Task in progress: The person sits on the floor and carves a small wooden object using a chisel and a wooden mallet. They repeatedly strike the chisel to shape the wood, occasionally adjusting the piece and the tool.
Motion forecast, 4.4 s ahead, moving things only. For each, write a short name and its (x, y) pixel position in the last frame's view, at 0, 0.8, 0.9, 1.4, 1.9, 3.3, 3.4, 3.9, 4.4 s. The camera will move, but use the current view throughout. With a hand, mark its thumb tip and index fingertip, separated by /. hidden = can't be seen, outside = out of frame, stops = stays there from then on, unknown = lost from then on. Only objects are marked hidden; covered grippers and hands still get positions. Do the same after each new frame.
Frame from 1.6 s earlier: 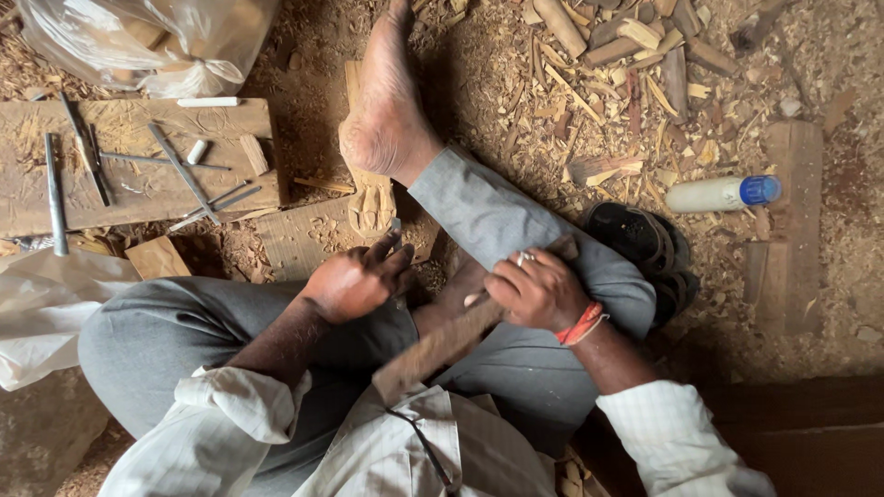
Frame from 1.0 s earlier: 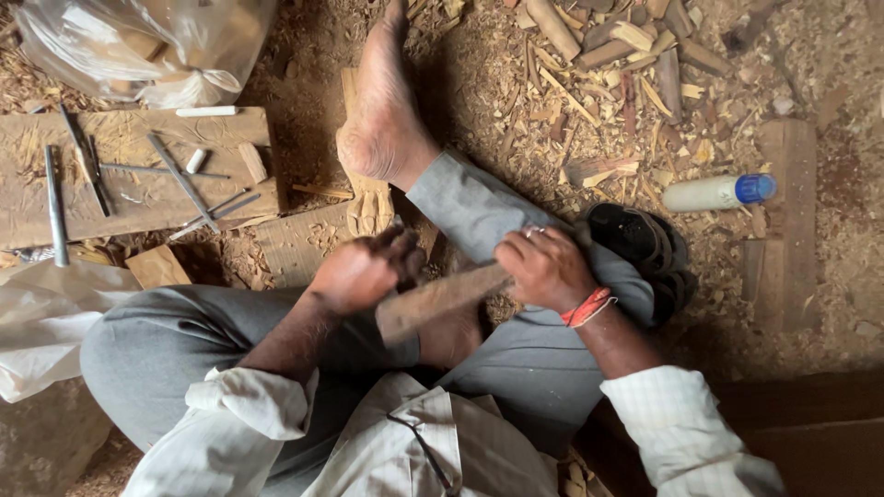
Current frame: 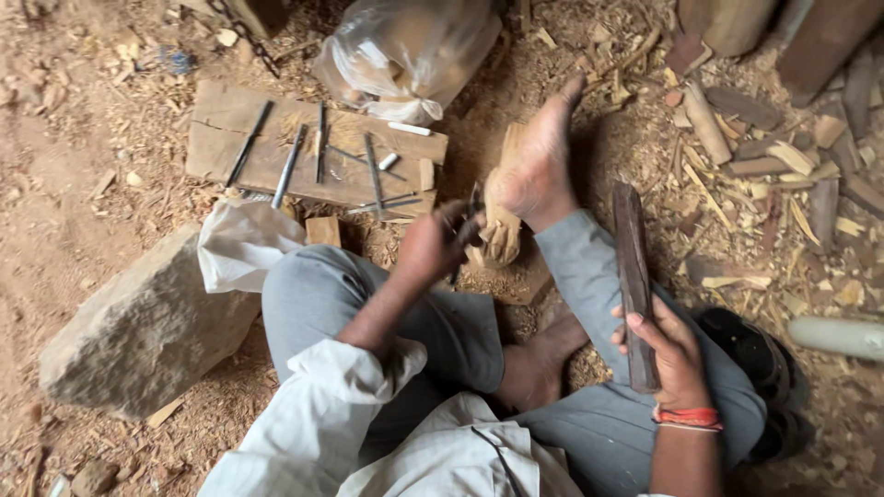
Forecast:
dark wooden mallet stick: (634, 283) (636, 284) (638, 281) (633, 270) (614, 256) (664, 230) (668, 233) (667, 223) (586, 206)
wide flat steel chisel: (466, 232) (359, 153) stops
shiny steel gouge: (289, 166) (289, 166) (289, 166) (307, 140) (525, 199) (546, 179) (544, 195) (555, 209) (549, 217)
left hand: (477, 219)/(467, 205) (329, 182)/(287, 173) (319, 177)/(286, 169) (311, 162)/(292, 154) (521, 214)/(516, 205) (527, 203)/(524, 192) (527, 207)/(528, 198) (527, 224)/(540, 221) (528, 222)/(541, 222)
right hand: (633, 319)/(623, 297) (639, 321)/(634, 290) (640, 319)/(635, 287) (631, 312)/(627, 278) (617, 307)/(634, 274) (640, 299)/(687, 256) (642, 307)/(687, 268) (639, 317)/(686, 275) (586, 294)/(637, 248)

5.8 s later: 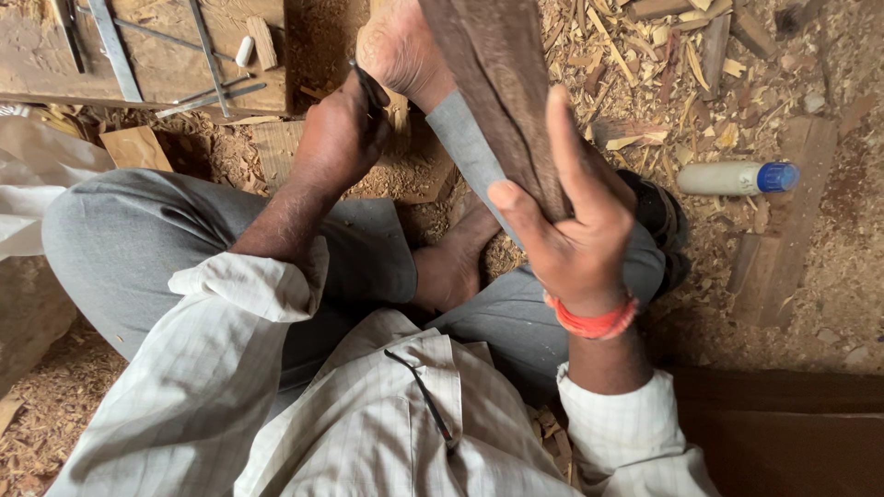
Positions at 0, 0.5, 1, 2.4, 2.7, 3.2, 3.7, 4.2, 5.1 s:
dark wooden mallet stick: (504, 90) (432, 86) (547, 112) (526, 97) (530, 100) (453, 99) (447, 100) (543, 86) (564, 147)
shiny steel gouge: (367, 86) (393, 101) (389, 78) (387, 95) (326, 82) (335, 82) (351, 83) (326, 100) outside
left hand: (382, 119)/(372, 94) (395, 129)/(380, 108) (392, 106)/(390, 87) (378, 107)/(384, 90) (363, 89)/(346, 80) (367, 104)/(347, 84) (367, 113)/(350, 90) (354, 113)/(338, 105) (28, 241)/outside
right hand: (489, 180)/(548, 95) (451, 177)/(480, 92) (531, 211)/(576, 148) (503, 200)/(555, 137) (513, 198)/(562, 132) (444, 170)/(484, 80) (437, 160)/(460, 65) (544, 184)/(550, 133) (546, 232)/(543, 209)

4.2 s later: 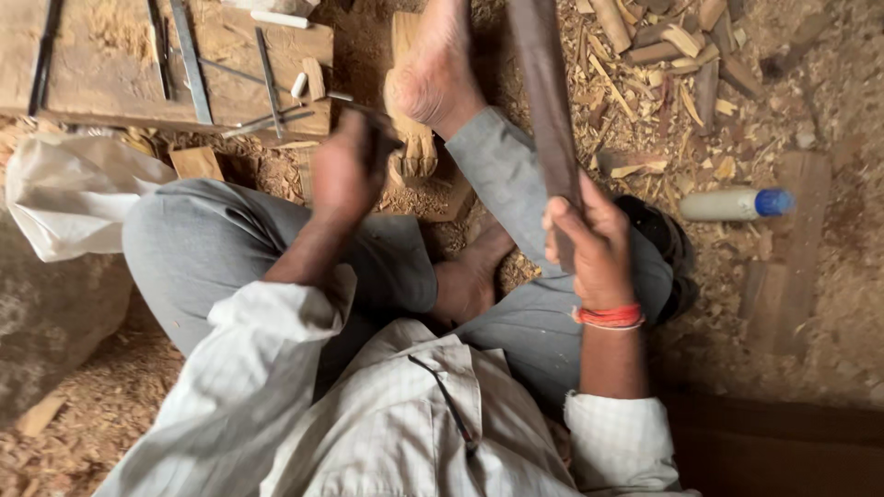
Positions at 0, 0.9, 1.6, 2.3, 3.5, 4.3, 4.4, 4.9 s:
dark wooden mallet stick: (551, 117) (569, 168) (579, 138) (558, 136) (542, 130) (532, 122) (533, 123) (285, 30)
shiny steel gouge: (366, 121) (11, 374) (43, 14) (66, 21) stops
long dark steel chisel: (44, 55) (44, 55) (44, 55) outside (88, 33) (310, 134) (314, 133) (316, 129)
left hand: (383, 138)/(369, 130) (100, 227)/(76, 212) (124, 72)/(105, 58) (72, 1)/outside (160, 49)/(144, 36) (328, 126)/(320, 127) (328, 126)/(320, 127) (338, 127)/(325, 124)
right hand: (552, 200)/(557, 159) (553, 245)/(550, 225) (572, 178)/(567, 173) (558, 175)/(551, 175) (541, 170)/(535, 163) (528, 169)/(526, 158) (525, 170)/(525, 157) (407, 141)/(407, 49)

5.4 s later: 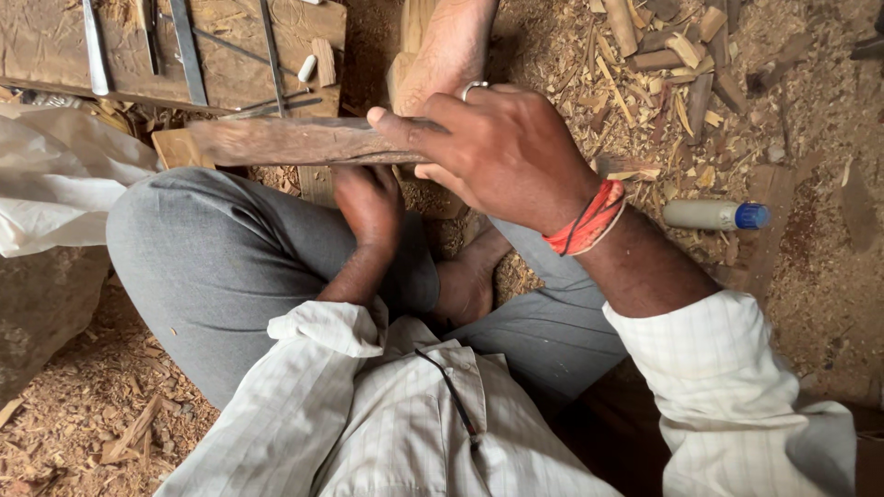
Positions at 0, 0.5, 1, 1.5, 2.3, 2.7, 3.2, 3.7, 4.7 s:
dark wooden mallet stick: (325, 141) (339, 136) (323, 103) (362, 108) (390, 72) (419, 84) (553, 104) (578, 120) (560, 127)
long dark steel chisel: (359, 153) (368, 149) (377, 146) (372, 146) (386, 116) (393, 120) (412, 91) (426, 100) hidden
left hand: (378, 156)/(367, 153) (374, 153)/(367, 151) (379, 141)/(368, 135) (376, 136)/(368, 130) (389, 140)/(374, 110) (396, 134)/(380, 101) (408, 120)/(400, 98) (410, 110)/(417, 86) (411, 115)/(410, 97)
right hand: (422, 179)/(370, 112) (425, 167)/(376, 111) (440, 145)/(387, 89) (436, 130)/(388, 76) (454, 134)/(447, 56) (486, 147)/(488, 75) (532, 140)/(559, 70) (564, 146)/(593, 90) (565, 156)/(588, 107)

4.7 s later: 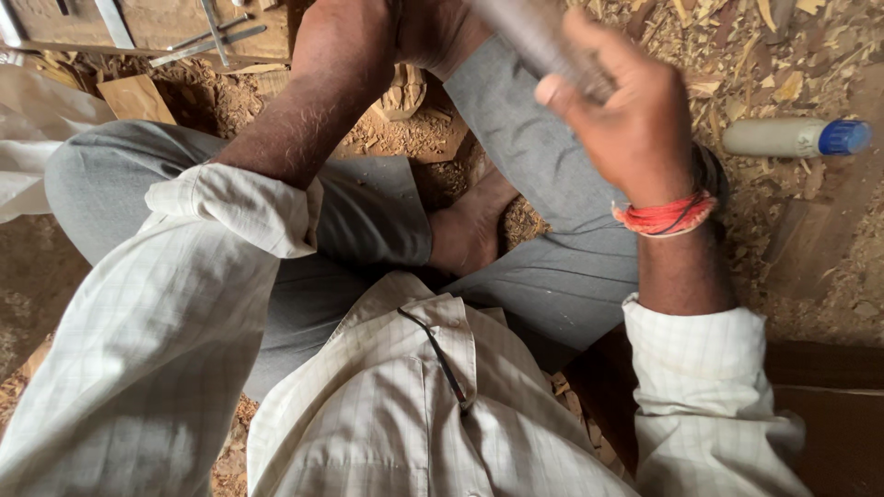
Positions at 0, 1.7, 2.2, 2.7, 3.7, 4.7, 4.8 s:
dark wooden mallet stick: (539, 39) (606, 23) (553, 41) (566, 28) (462, 61) (592, 80) (584, 77)
long dark steel chisel: hidden hidden hidden (366, 59) (349, 52) (348, 103) (286, 56)
right hand: (547, 78)/(576, 5) (562, 15)/outside (556, 40)/(569, 35) (531, 27)/(538, 8) (488, 106)/(503, 30) (600, 136)/(588, 127) (596, 135)/(586, 120)

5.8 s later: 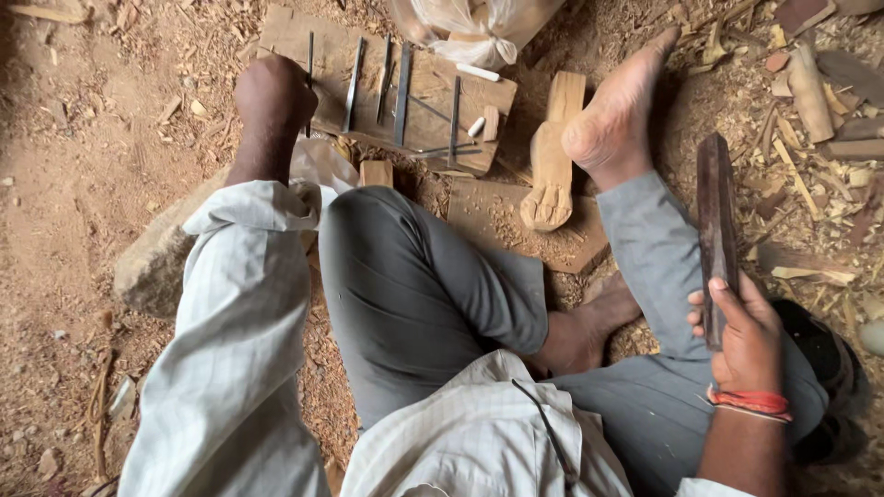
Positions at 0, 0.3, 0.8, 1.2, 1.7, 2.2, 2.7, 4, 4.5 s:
dark wooden mallet stick: (716, 237) (709, 233) (706, 243) (713, 237) (789, 238) (535, 351) (560, 361) (551, 310) (509, 359)
shiny steel gouge: (354, 84) (354, 84) (354, 79) (510, 202) (556, 256) (550, 246) (551, 246) (562, 159) (552, 241)
long dark steel chisel: (309, 83) (299, 57) (368, 76) (368, 76) (368, 76) (368, 76) (368, 76) hidden hidden
left hand: (299, 87)/(299, 83) (323, 56)/(316, 65) (344, 75)/(323, 65) (505, 196)/(494, 189) (554, 276)/(562, 262) (552, 266)/(550, 258) (549, 262)/(550, 256) (526, 191)/(555, 185) (539, 265)/(550, 255)
right hand: (715, 280)/(709, 269) (710, 281)/(704, 270) (701, 292)/(700, 271) (699, 281)/(708, 257) (679, 303)/(699, 288) (616, 334)/(615, 315) (615, 305)/(644, 309) (597, 325)/(621, 321) (568, 336)/(585, 341)

